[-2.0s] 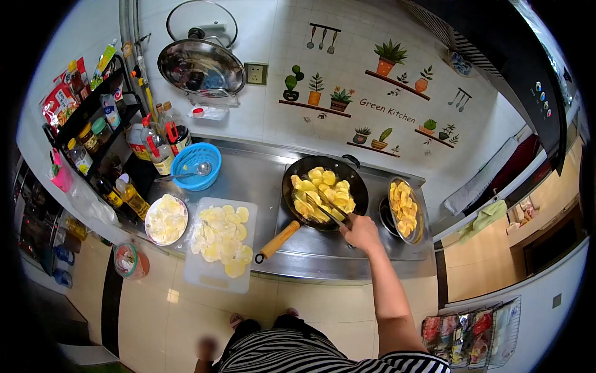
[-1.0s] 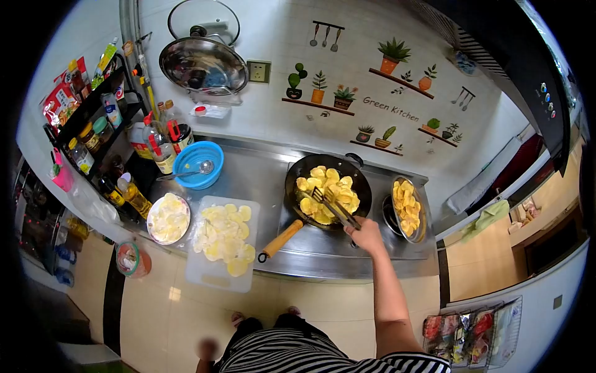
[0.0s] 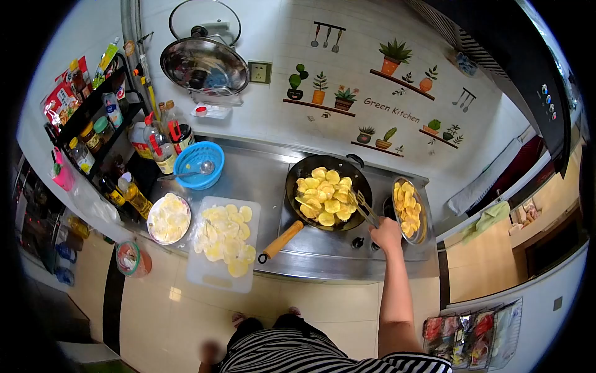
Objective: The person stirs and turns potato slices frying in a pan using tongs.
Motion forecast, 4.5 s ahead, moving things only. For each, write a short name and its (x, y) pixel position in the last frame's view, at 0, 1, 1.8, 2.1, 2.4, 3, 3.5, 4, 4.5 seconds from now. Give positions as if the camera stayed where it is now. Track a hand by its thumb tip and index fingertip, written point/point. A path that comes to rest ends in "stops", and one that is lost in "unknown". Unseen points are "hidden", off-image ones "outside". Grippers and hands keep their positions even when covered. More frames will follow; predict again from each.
metal tongs: (367, 211) (320, 189) (333, 219) (344, 203) (363, 197) (337, 205) (360, 227) (343, 201) (332, 182)
right hand: (371, 229)/(380, 223) (328, 207)/(334, 197) (347, 237)/(353, 221) (355, 225)/(362, 208) (370, 217)/(380, 205) (345, 215)/(354, 212) (371, 243)/(379, 235) (352, 216)/(360, 212) (336, 194)/(344, 191)

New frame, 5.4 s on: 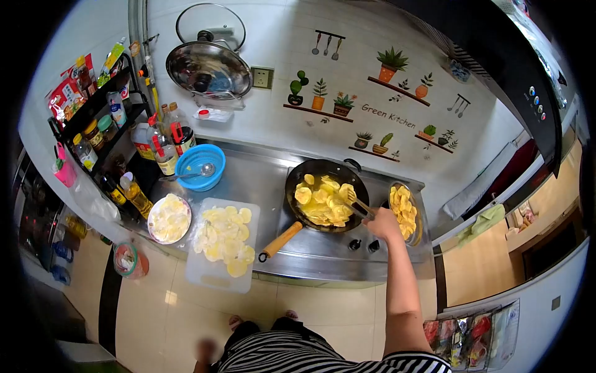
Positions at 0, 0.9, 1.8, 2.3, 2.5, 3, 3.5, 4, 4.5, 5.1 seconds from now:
metal tongs: (361, 208) (331, 207) (357, 206) (350, 215) (359, 221) (340, 207) (349, 214) (333, 219) (327, 208) (338, 215)
right hand: (365, 222)/(372, 217) (342, 223)/(351, 219) (358, 221)/(368, 212) (356, 232)/(364, 222) (366, 239)/(376, 230) (347, 224)/(355, 216) (355, 230)/(364, 226) (344, 237)/(353, 226) (339, 229)/(348, 217) (347, 231)/(357, 220)

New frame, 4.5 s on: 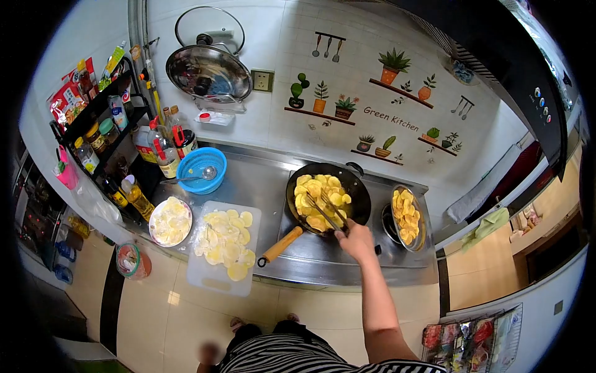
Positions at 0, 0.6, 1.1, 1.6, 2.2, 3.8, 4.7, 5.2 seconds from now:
metal tongs: (328, 213) (339, 219) (340, 201) (331, 217) (346, 218) (356, 207) (351, 223) (358, 224)
right hand: (339, 234)/(348, 222) (348, 236)/(358, 225) (348, 220)/(358, 209) (342, 234)/(352, 227) (359, 239)/(363, 221) (355, 227)/(366, 213) (361, 247)/(365, 233) (367, 242)/(369, 227)

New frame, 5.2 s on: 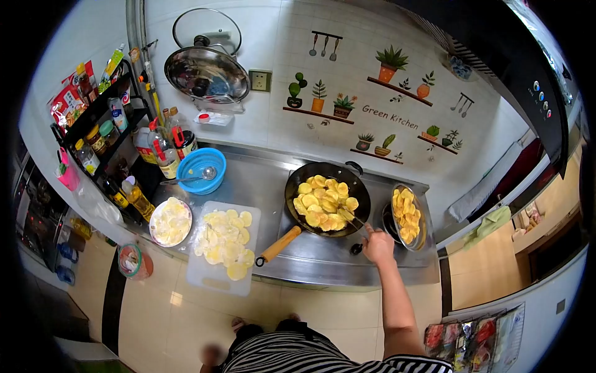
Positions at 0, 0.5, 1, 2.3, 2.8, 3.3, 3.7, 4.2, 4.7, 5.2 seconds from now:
metal tongs: (357, 223) (351, 212) (371, 220) hidden hidden (376, 215) (381, 218) (420, 231) (363, 230) (350, 226)
small browned potato slice: hidden hidden hidden hidden hidden (362, 201) (362, 203) (413, 211) hidden hidden
left hand: (214, 342)/(214, 345) (227, 342)/(229, 348) (237, 342)/(239, 343) unknown
right hand: (366, 241)/(369, 226) (365, 233)/(367, 217) (382, 237)/(387, 228) unknown

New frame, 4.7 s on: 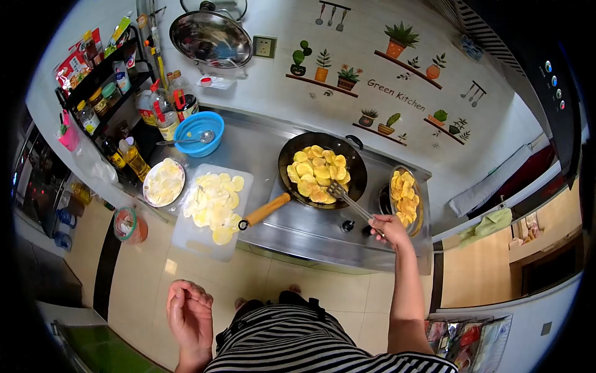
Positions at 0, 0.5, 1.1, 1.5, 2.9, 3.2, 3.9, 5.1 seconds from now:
metal tongs: (355, 205) (341, 200) (341, 199) (359, 198) (379, 195) (381, 197) (421, 209) (340, 181)
left hand: (175, 291)/(185, 288) (166, 298)/(174, 295) (166, 296)/(173, 292) (170, 288)/(178, 286) unknown
right hand: (371, 221)/(372, 218) (358, 211)/(356, 211) (355, 215)/(356, 211) (372, 219)/(375, 215) (385, 216)/(390, 211) (386, 214)/(390, 210) (419, 227)/(423, 228) (356, 195)/(357, 180)

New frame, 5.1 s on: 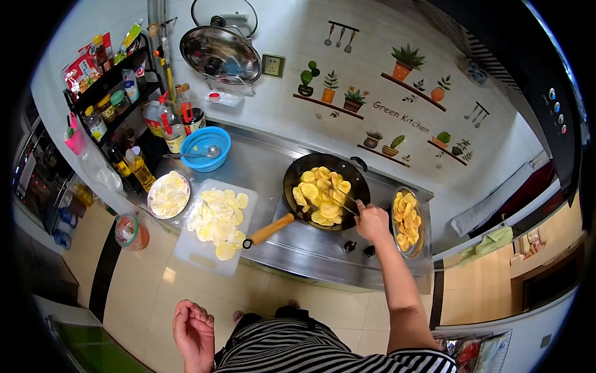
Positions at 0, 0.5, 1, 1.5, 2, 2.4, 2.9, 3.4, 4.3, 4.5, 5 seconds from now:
metal tongs: (344, 203) (338, 190) (340, 180) (339, 176) (342, 181) (375, 199) (379, 207) (393, 217) (365, 219) (351, 213) (341, 209)
clump of golden potato slices: hidden (322, 178) (331, 177) (333, 179) (334, 182) (359, 185) (364, 193) (376, 194) hidden hidden hidden
left hand: (182, 308)/(187, 306) (178, 313)/(182, 310) (176, 315)/(181, 312) (176, 319)/(181, 315) (173, 324)/(179, 322) (175, 321)/(181, 319) (181, 313)/(187, 311) (191, 306)/(198, 305) (202, 305)/(209, 303) (194, 309)/(200, 306) unknown
right hand: (359, 218)/(360, 202) (353, 209)/(354, 190) (351, 199)/(352, 182) (353, 195)/(353, 184) (357, 198)/(358, 186) (383, 218)/(390, 207) (386, 228)/(395, 219) (397, 235)/(405, 226) (372, 237)/(383, 229) (356, 232)/(367, 225) (349, 228)/(358, 218)

